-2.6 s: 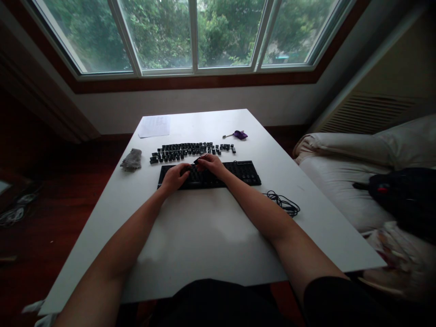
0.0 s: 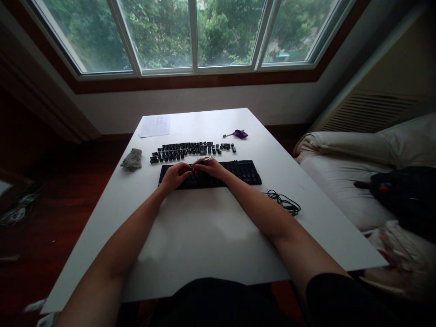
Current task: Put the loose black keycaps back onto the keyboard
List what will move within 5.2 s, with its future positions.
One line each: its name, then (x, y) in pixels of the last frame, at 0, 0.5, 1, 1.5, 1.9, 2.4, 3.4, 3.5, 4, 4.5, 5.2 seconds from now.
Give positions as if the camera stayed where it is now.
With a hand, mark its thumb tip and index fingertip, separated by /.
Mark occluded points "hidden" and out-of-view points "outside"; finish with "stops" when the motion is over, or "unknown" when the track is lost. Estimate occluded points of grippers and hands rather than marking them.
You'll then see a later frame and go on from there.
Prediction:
left hand: (191, 172)/(190, 168) (189, 173)/(191, 170) (186, 172)/(190, 166) (186, 167)/(188, 170) stops

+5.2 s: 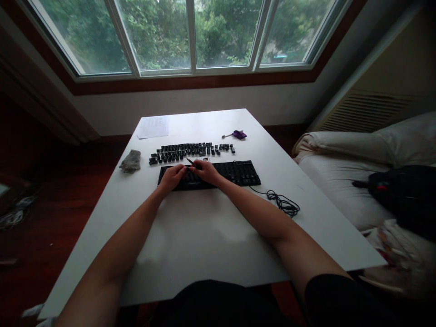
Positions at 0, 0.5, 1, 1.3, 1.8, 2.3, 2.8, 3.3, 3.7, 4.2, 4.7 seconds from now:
thin black keycap puller with wire loop: (192, 163) (192, 163) (192, 163) (195, 159) (199, 158) (200, 159) (200, 158) (203, 157) (203, 157) (203, 158) (201, 160)
right hand: (191, 169)/(192, 170) (191, 169)/(193, 170) (191, 169)/(192, 170) (193, 166)/(193, 167) (196, 161)/(195, 165) (196, 160)/(196, 164) (197, 159)/(197, 163) (199, 157)/(199, 160) (200, 157)/(199, 160) (199, 158)/(199, 161) (196, 162)/(196, 164)

